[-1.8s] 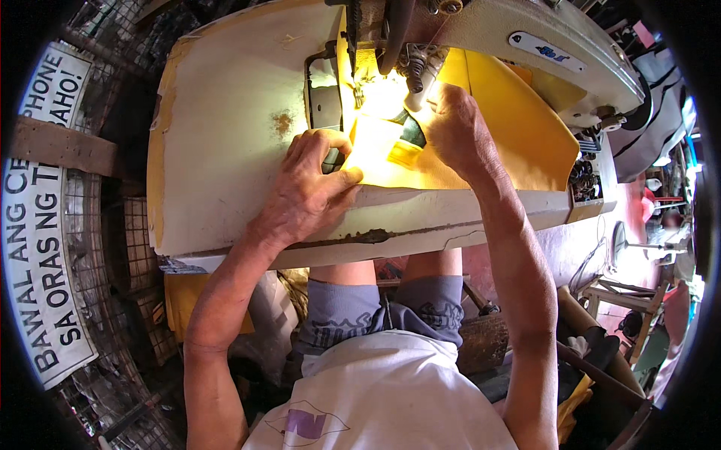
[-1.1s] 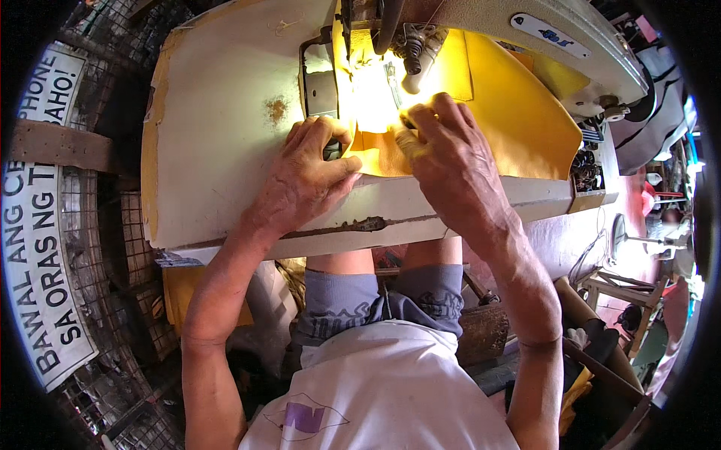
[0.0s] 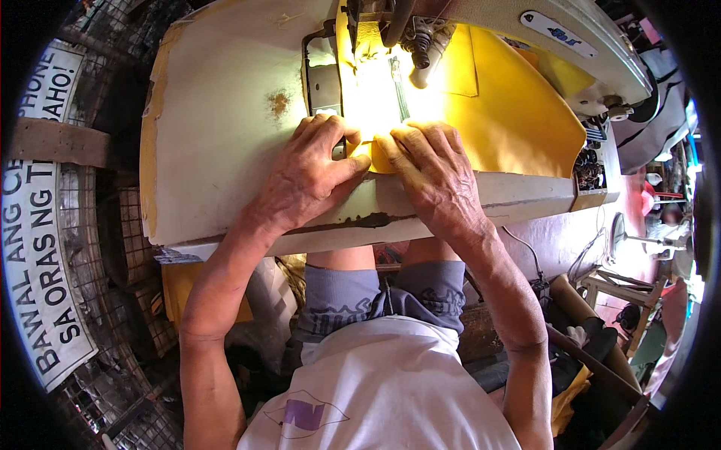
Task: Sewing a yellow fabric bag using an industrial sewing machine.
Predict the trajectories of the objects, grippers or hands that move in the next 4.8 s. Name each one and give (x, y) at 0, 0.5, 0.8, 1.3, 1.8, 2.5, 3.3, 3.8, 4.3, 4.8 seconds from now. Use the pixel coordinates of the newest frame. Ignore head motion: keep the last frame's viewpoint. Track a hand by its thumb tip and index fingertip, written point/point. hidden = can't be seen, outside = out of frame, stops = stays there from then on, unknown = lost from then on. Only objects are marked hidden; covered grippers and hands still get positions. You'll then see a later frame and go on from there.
left hand: (354, 172)/(368, 157) (359, 175)/(364, 161) (360, 174)/(367, 158) (346, 178)/(360, 137) (352, 172)/(366, 150) (360, 167)/(365, 149) (361, 164)/(369, 137) (366, 160)/(358, 109) (360, 160)/(369, 117) (363, 158)/(365, 127)
right hand: (399, 182)/(392, 153) (391, 164)/(388, 143) (393, 168)/(389, 145) (398, 186)/(387, 147) (401, 189)/(388, 150) (401, 197)/(383, 166) (393, 204)/(382, 170) (396, 217)/(385, 173) (401, 222)/(386, 176) (394, 213)/(380, 166)

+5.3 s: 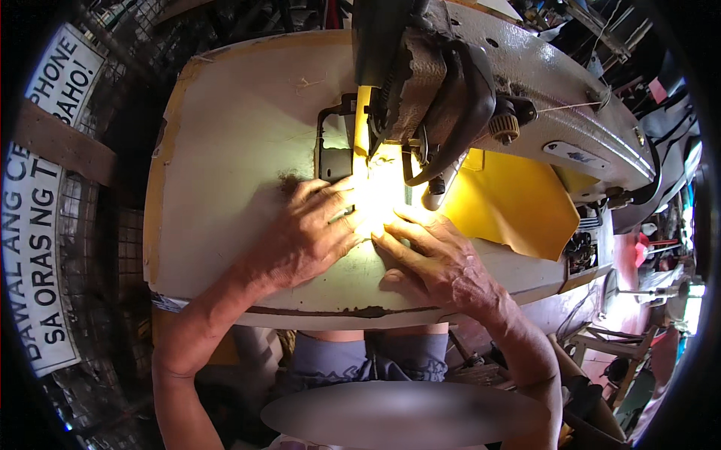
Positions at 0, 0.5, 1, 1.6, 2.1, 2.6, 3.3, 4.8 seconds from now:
yellow fabric bag with zipper and striped handles: (479, 191) (480, 188) (488, 182) (498, 180) (493, 184) (353, 89) (211, 215) (203, 211)
black thread snips: hidden hidden hidden hidden hidden hidden (512, 195) (354, 184)
sewing machine handwheel: (651, 180) (651, 180) (651, 180) (651, 180) (658, 164) (651, 181) (631, 156) (651, 182)
left hand: (357, 237)/(368, 213) (351, 222)/(365, 197) (346, 212)/(360, 189) (346, 196)/(361, 173) (364, 89)/(374, 75) (342, 90)/(325, 68) (219, 287)/(190, 286) (345, 173)/(350, 166)
right hand: (388, 279)/(383, 237) (387, 257)/(383, 218) (388, 235)/(382, 191) (513, 252)/(527, 211) (659, 146)/(655, 136) (635, 190)/(637, 187) (623, 157)/(627, 153) (356, 215)/(343, 182)

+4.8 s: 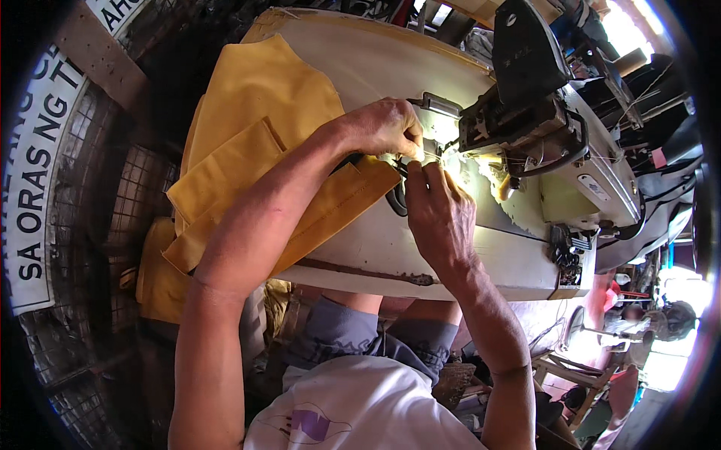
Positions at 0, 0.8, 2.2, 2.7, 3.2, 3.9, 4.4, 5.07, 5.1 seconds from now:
yellow fabric bag with zipper and striped handles: (257, 152) (257, 152) (257, 152) (257, 152) (249, 176) (312, 244) (321, 246) (314, 252) (314, 253)
black thread snips: (401, 170) (518, 233) (530, 239) stops
left hand: (414, 157)/(416, 152) (405, 165)/(407, 162) (432, 96)/(437, 84) (221, 301)/(190, 265) (151, 283)/(139, 259) (400, 161)/(405, 149) (379, 108)/(386, 102) (409, 180)/(413, 182) (406, 180)/(412, 178)
right hand: (419, 194)/(418, 163) (521, 236)/(533, 226) (642, 217)/(648, 203) (347, 258)/(335, 220) (298, 248)/(282, 212) (377, 311)/(383, 297) (407, 236)/(416, 208) (422, 233)/(426, 222) (423, 233)/(426, 222)

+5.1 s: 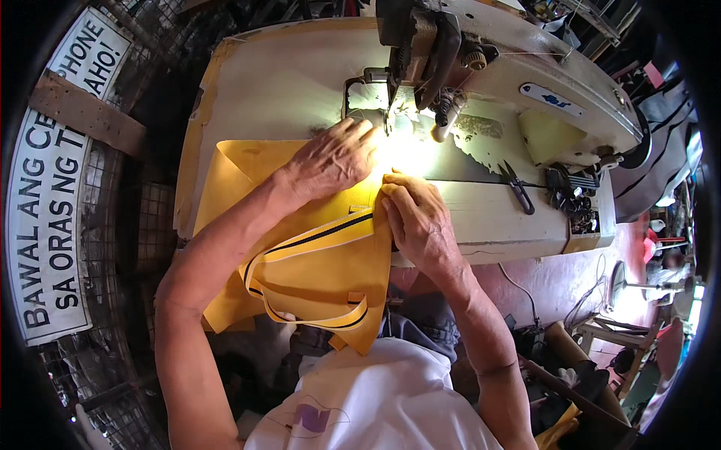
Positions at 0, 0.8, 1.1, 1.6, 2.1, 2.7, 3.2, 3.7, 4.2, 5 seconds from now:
yellow fabric bag with zipper and striped handles: (302, 242) (306, 248) (303, 236) (297, 229) (305, 233) (311, 233) (312, 223) (312, 224) (309, 217) (289, 200)
left hand: (364, 155)/(369, 152) (340, 193)/(353, 178) (287, 185)/(279, 178) (364, 177)/(361, 174) (287, 176)/(285, 159) (369, 159)/(381, 124) unknown
right hand: (389, 202)/(388, 190) (392, 205)/(392, 189) (391, 205)/(390, 188) (392, 208)/(391, 190) (381, 213)/(387, 187) (383, 208)/(387, 177) (382, 204)/(387, 171) (386, 204)/(389, 172) (385, 196)/(387, 165) (405, 180)/(402, 151)

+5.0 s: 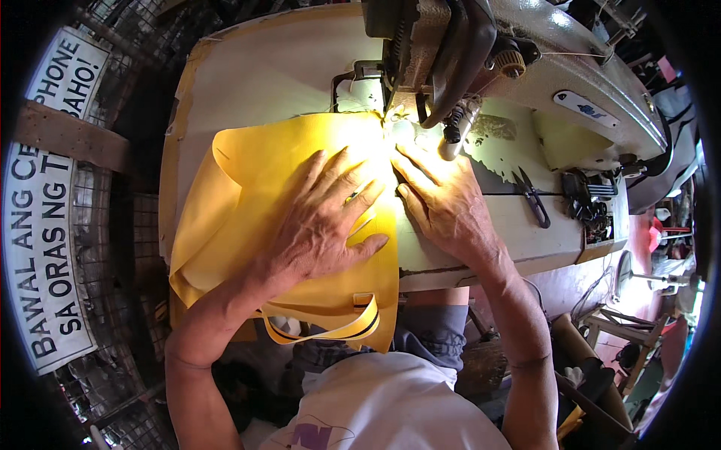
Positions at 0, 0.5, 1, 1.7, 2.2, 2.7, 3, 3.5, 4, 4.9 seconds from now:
yellow fabric bag with zipper and striped handles: (276, 219) (281, 188) (279, 194) (273, 166) (278, 177) (274, 160) (277, 160) (275, 145) (272, 126) (278, 86)
left hand: (383, 234)/(381, 181) (375, 187)/(381, 138) (386, 209)/(381, 162) (377, 169)/(382, 134) (386, 232)/(382, 185) (382, 207)/(383, 163) (390, 226)/(387, 185) (378, 232)/(382, 194) (379, 201)/(381, 173) (368, 150)/(372, 132)
right hand: (404, 193)/(400, 159) (404, 192)/(399, 161) (405, 191)/(402, 160) (404, 190)/(400, 161) (402, 190)/(398, 159) (405, 191)/(399, 159) (405, 190)/(400, 158) (406, 192)/(400, 155) (405, 192)/(399, 157) (468, 206)/(467, 184)

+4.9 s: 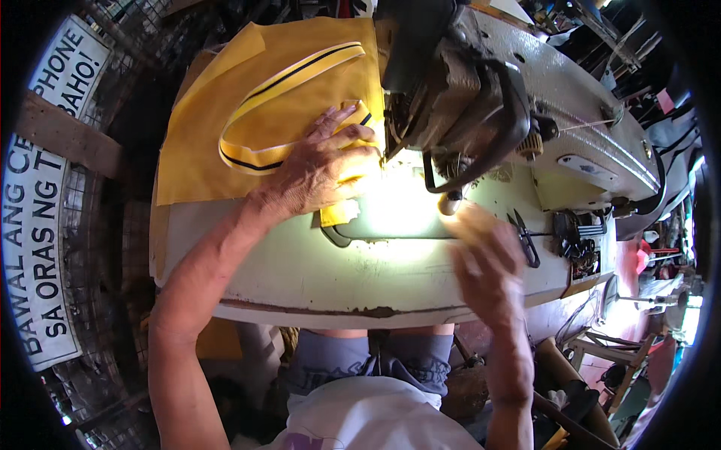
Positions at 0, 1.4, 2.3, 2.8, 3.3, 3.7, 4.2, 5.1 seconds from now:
yellow fabric bag with zipper and striped handles: (276, 112) (207, 229) (203, 256) (208, 256) (314, 289) (366, 291) (365, 301) (370, 302)
black thread snips: (525, 238) (525, 238) (331, 233) (331, 221) (432, 258) (494, 244) (337, 238) (246, 258)
left hand: (363, 185)/(368, 166) (256, 167)/(254, 144) (266, 208)/(250, 197) (273, 204)/(257, 194) (394, 231)/(386, 223) (305, 264)/(296, 230) (303, 262)/(287, 225) (242, 241)/(241, 234)
right hand: (460, 247)/(461, 227) (653, 175)/(655, 160) (365, 233)/(363, 217) (349, 214)/(363, 213) (432, 243)/(450, 221) (487, 234)/(503, 214) (335, 241)/(347, 209) (262, 251)/(273, 244)

